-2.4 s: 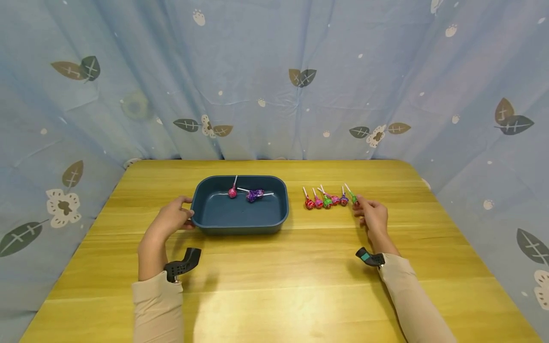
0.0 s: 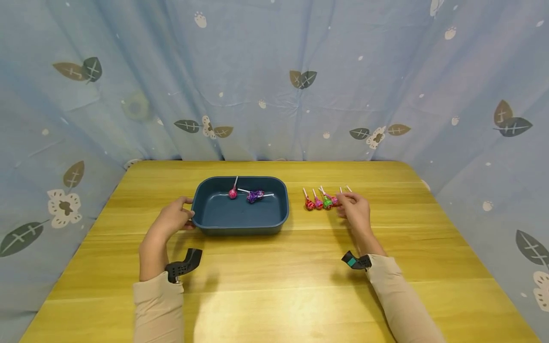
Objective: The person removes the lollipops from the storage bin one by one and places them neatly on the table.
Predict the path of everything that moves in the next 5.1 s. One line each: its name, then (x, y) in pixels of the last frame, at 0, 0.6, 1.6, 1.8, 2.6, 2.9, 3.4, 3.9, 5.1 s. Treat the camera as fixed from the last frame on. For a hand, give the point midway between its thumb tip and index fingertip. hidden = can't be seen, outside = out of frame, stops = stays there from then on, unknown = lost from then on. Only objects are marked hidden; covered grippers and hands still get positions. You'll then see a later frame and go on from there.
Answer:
pink lollipop: (232, 192) (232, 192) (232, 192) (232, 192) (230, 194) (227, 194) (225, 197) (229, 197) (252, 198)
right hand: (336, 194) (288, 183) (239, 183) (236, 185) (227, 192) (223, 193) (220, 196) (224, 194) (248, 193)

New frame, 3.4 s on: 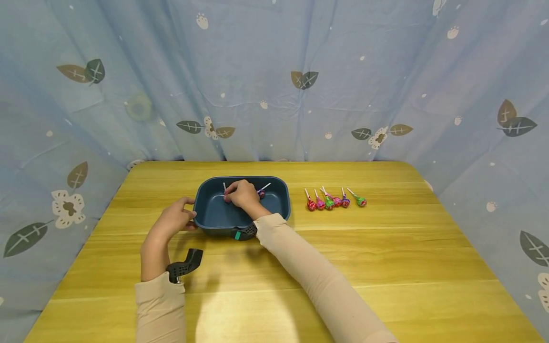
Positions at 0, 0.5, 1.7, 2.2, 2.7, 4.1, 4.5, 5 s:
pink lollipop: (226, 197) (231, 197) (254, 198) (265, 199) (273, 198) (306, 191) (331, 192) (356, 195)
right hand: (221, 196) (226, 195) (250, 194) (262, 195) (269, 193) (303, 185) (329, 188) (355, 190)

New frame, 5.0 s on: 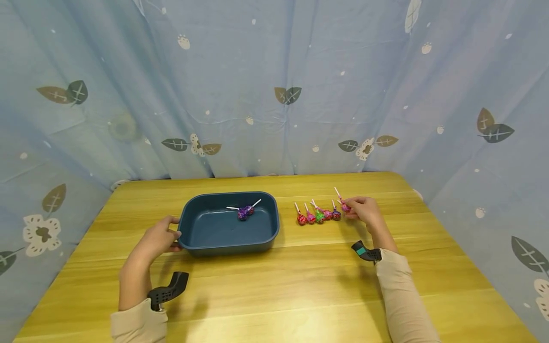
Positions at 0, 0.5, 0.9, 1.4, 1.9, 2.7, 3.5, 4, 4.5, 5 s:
pink lollipop: (345, 206) (359, 205) (361, 210) stops
right hand: (344, 201) (359, 201) (362, 207) (361, 207) (360, 208) (365, 204) (320, 208) (291, 207) (262, 202) (241, 207)

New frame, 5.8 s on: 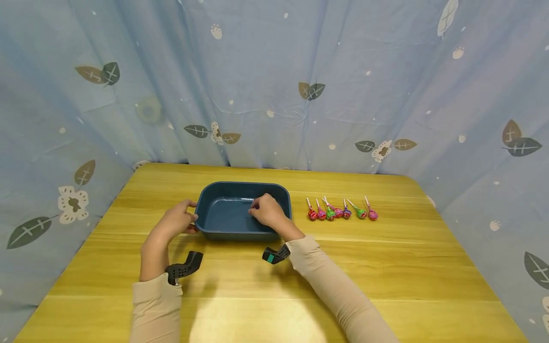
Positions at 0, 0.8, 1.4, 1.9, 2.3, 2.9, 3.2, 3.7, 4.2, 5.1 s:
purple lollipop: hidden (255, 206) (269, 204) (278, 204) (287, 204) (308, 211) (314, 213) (335, 216) (359, 213) (384, 210)
right hand: (247, 210) (249, 212) (263, 201) (276, 196) (287, 197) (308, 205) (315, 209) (335, 212) (360, 208) (387, 205)

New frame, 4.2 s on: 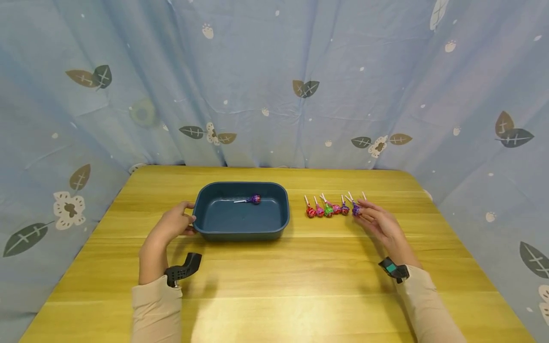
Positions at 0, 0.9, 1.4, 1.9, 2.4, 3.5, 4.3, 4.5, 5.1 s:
purple lollipop: (356, 210) (381, 205) (379, 208) stops
right hand: (357, 204) (384, 201) (381, 203) (381, 204) (381, 204) (337, 195) (286, 188) (276, 186) (257, 189)

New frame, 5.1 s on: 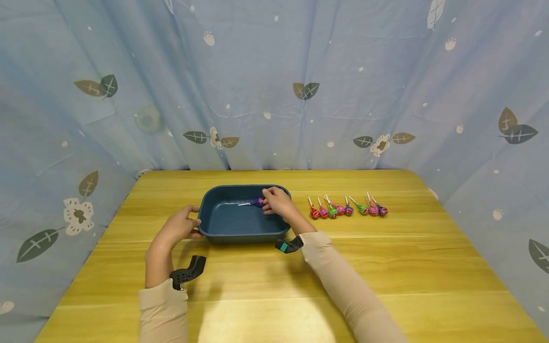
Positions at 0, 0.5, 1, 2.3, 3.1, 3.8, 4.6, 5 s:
purple lollipop: (258, 202) (256, 203) (255, 204) (262, 200) (294, 195) (313, 199) (343, 205) (358, 209)
right hand: (260, 191) (256, 198) (253, 205) (258, 201) (291, 195) (311, 198) (343, 203) (358, 208)

